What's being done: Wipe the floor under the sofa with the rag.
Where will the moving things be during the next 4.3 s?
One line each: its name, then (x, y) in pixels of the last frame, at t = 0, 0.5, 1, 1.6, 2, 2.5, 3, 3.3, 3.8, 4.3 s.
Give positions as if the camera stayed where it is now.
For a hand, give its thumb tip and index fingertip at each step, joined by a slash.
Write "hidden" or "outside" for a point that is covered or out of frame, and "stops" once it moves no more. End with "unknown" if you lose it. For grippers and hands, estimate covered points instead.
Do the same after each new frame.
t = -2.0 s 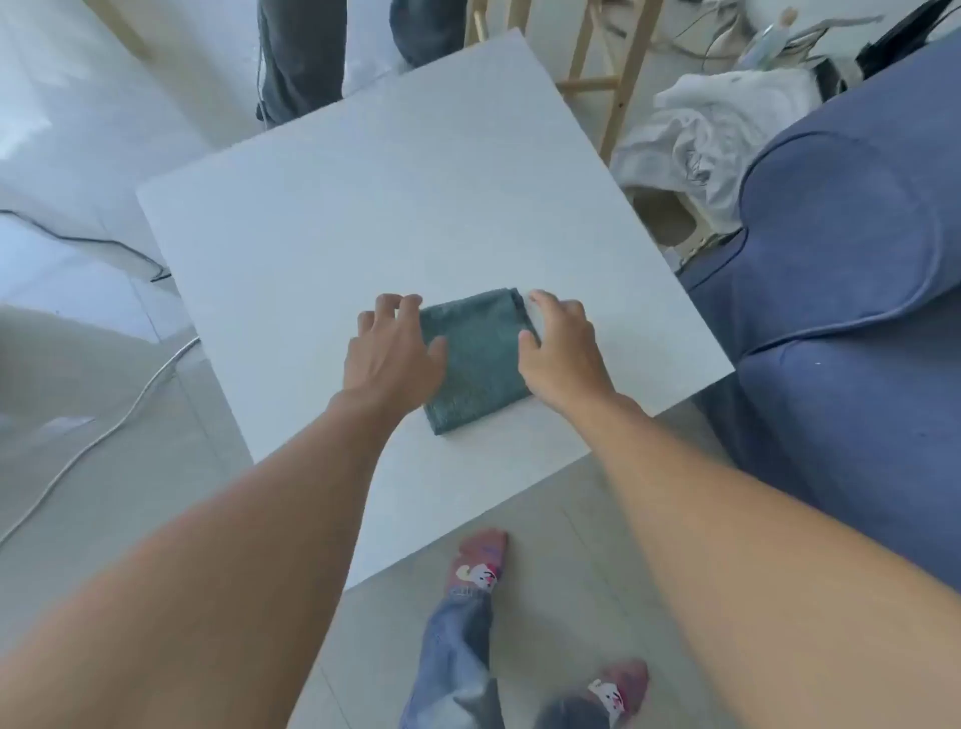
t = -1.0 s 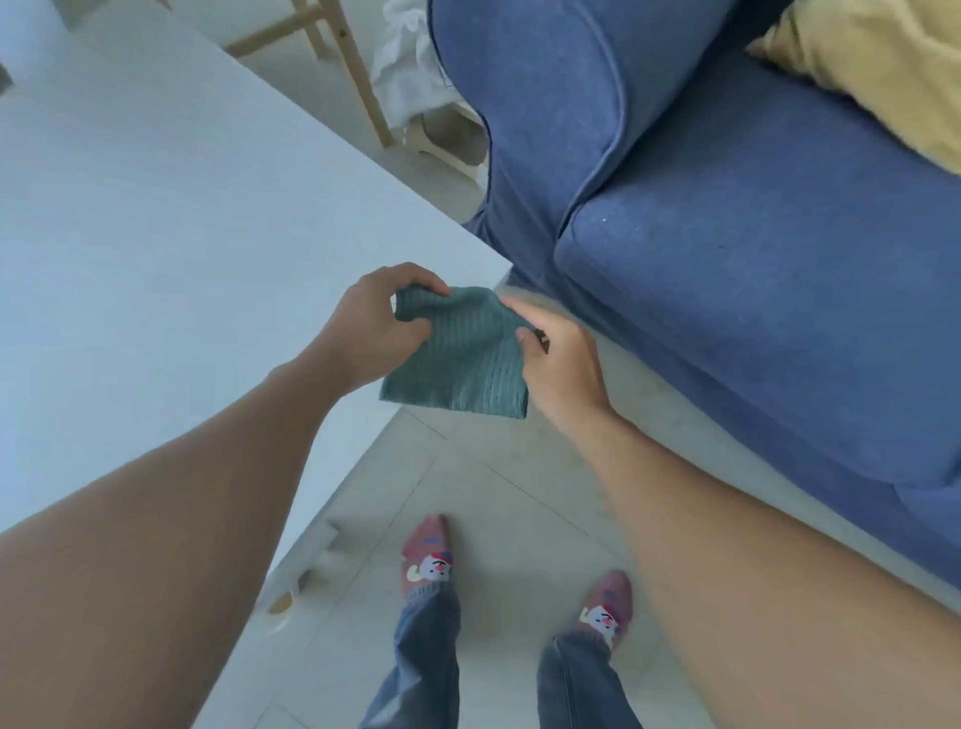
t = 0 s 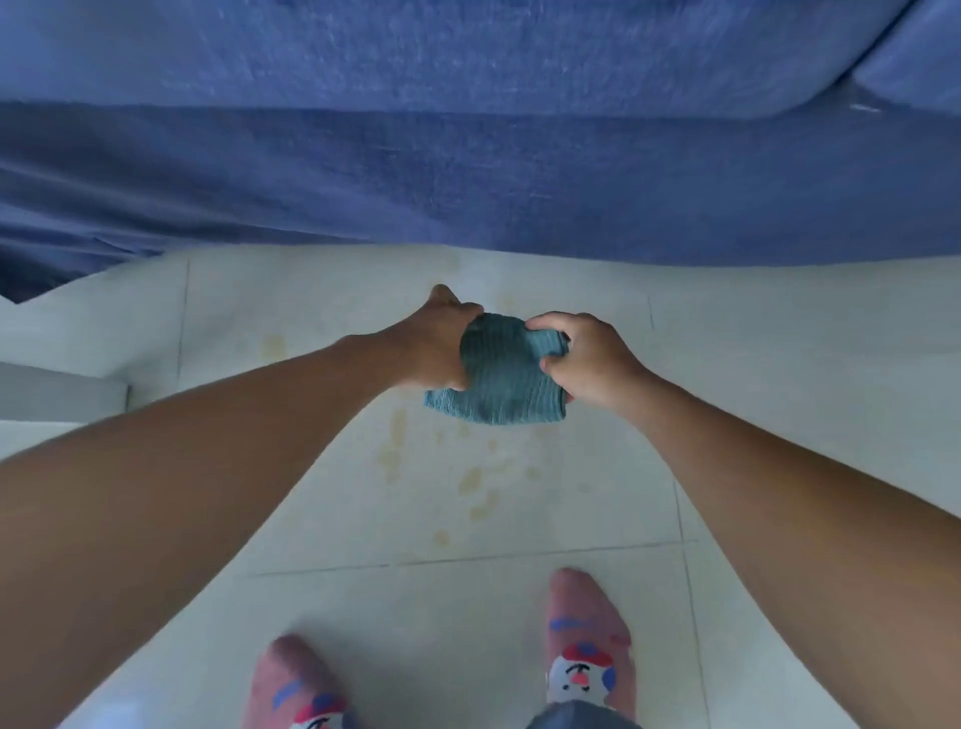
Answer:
folded teal rag: (503, 371) (519, 329) (560, 346) (633, 354) (598, 349) (515, 341) (520, 319) (505, 317) (467, 284) (413, 310)
left hand: (464, 380)/(482, 321) (490, 343)/(490, 282) (439, 348)/(470, 285) (384, 378)/(444, 288) (386, 379)/(446, 290) (366, 378)/(410, 274) (355, 373)/(397, 276) (355, 373)/(396, 278) (354, 377)/(373, 277) (325, 399)/(343, 285)
right hand: (554, 356)/(526, 323) (564, 313)/(536, 283) (591, 338)/(591, 306) (600, 363)/(623, 321) (560, 359)/(578, 313) (497, 362)/(487, 314) (502, 331)/(486, 290) (474, 326)/(480, 282) (428, 287)/(431, 245) (385, 330)/(379, 282)

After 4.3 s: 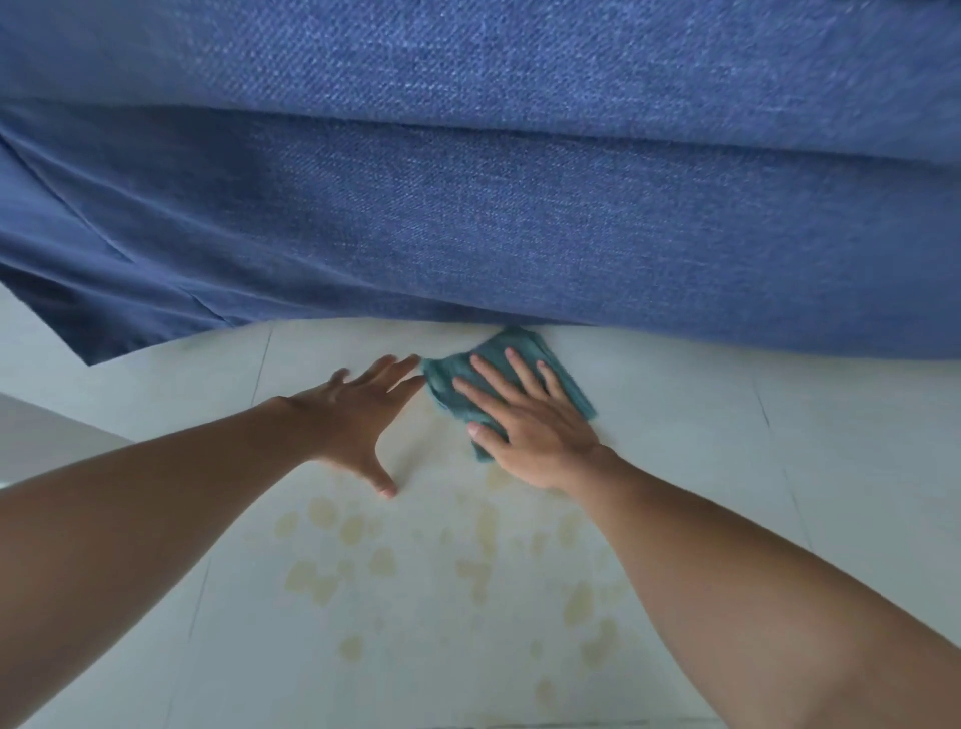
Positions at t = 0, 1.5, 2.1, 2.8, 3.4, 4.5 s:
folded teal rag: (508, 394) (784, 523) (787, 549) (714, 644) (579, 678) (558, 507)
left hand: (397, 497)/(428, 364) (539, 438)/(580, 392) (550, 439)/(589, 398) (496, 494)/(558, 414) (409, 514)/(512, 411) (411, 480)/(492, 380)
right hand: (473, 415)/(466, 363) (736, 515)/(769, 482) (733, 530)/(782, 509) (649, 634)/(705, 603) (504, 688)/(571, 630) (503, 520)/(538, 463)

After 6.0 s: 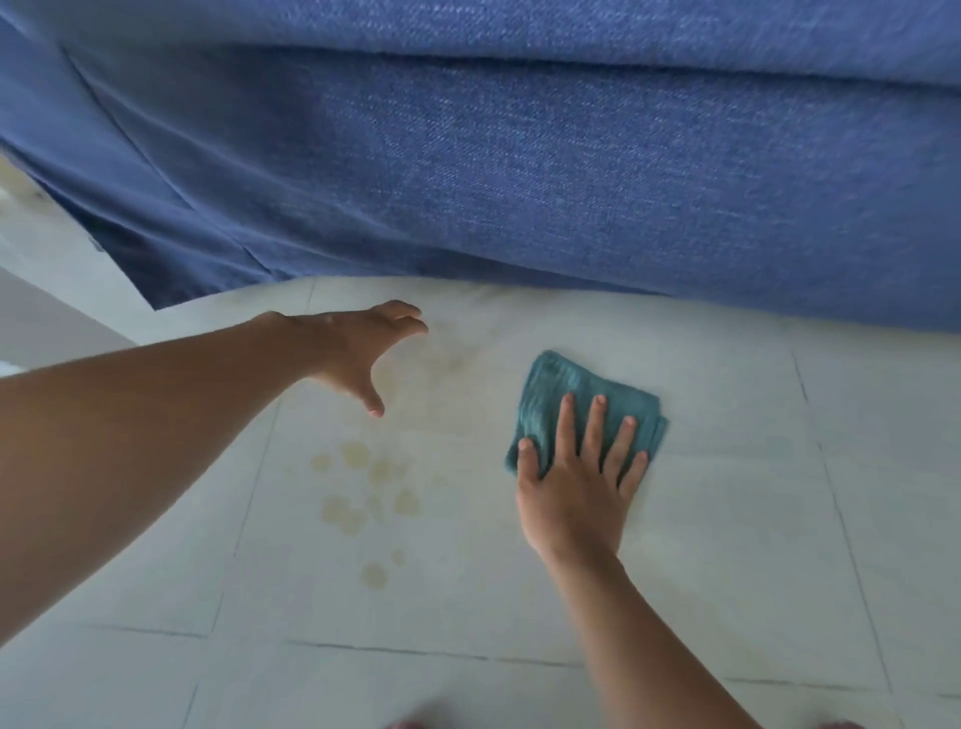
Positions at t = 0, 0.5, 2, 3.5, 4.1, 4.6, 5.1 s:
folded teal rag: (586, 424) (516, 383) (451, 365) (412, 512) (358, 444) (387, 415) (419, 400)
left hand: (383, 412)/(428, 320) (284, 466)/(327, 340) (263, 506)/(301, 371) (255, 536)/(280, 385) (254, 530)/(282, 393) (258, 548)/(285, 399) (260, 549)/(280, 394)
right hand: (530, 445)/(574, 400) (472, 396)/(499, 343) (411, 379)/(443, 333) (363, 548)/(409, 478) (318, 476)/(338, 409) (355, 447)/(381, 387) (389, 429)/(417, 378)

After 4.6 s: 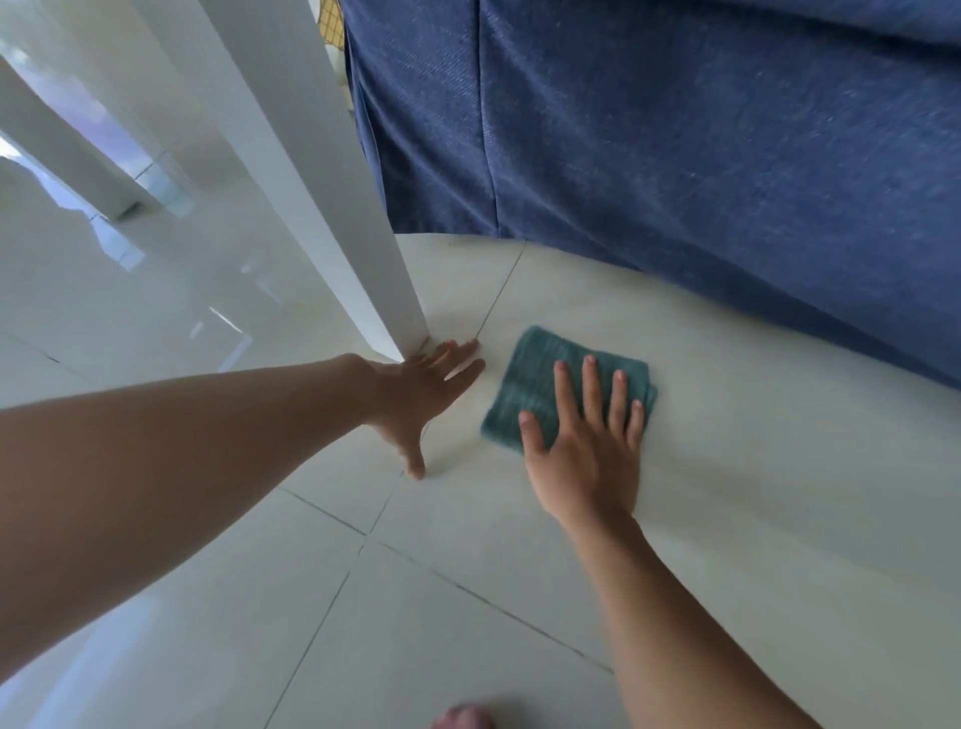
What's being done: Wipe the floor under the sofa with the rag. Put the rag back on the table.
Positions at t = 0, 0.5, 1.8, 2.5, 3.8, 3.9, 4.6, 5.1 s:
folded teal rag: (569, 400) (603, 396) (702, 508) (722, 522) (861, 576) (819, 547) (812, 538) (723, 445)
left hand: (426, 478)/(480, 352) (427, 480)/(479, 346) (726, 458)/(744, 434) (739, 461)/(735, 463) (835, 555)/(907, 516) (799, 528)/(866, 487) (794, 464)/(783, 460) (711, 406)/(745, 374)
right hand: (533, 419)/(568, 371) (568, 414)/(604, 373) (759, 516)/(774, 469) (792, 504)/(789, 502) (864, 597)/(914, 567) (876, 579)/(891, 542) (875, 514)/(873, 504) (765, 453)/(772, 409)

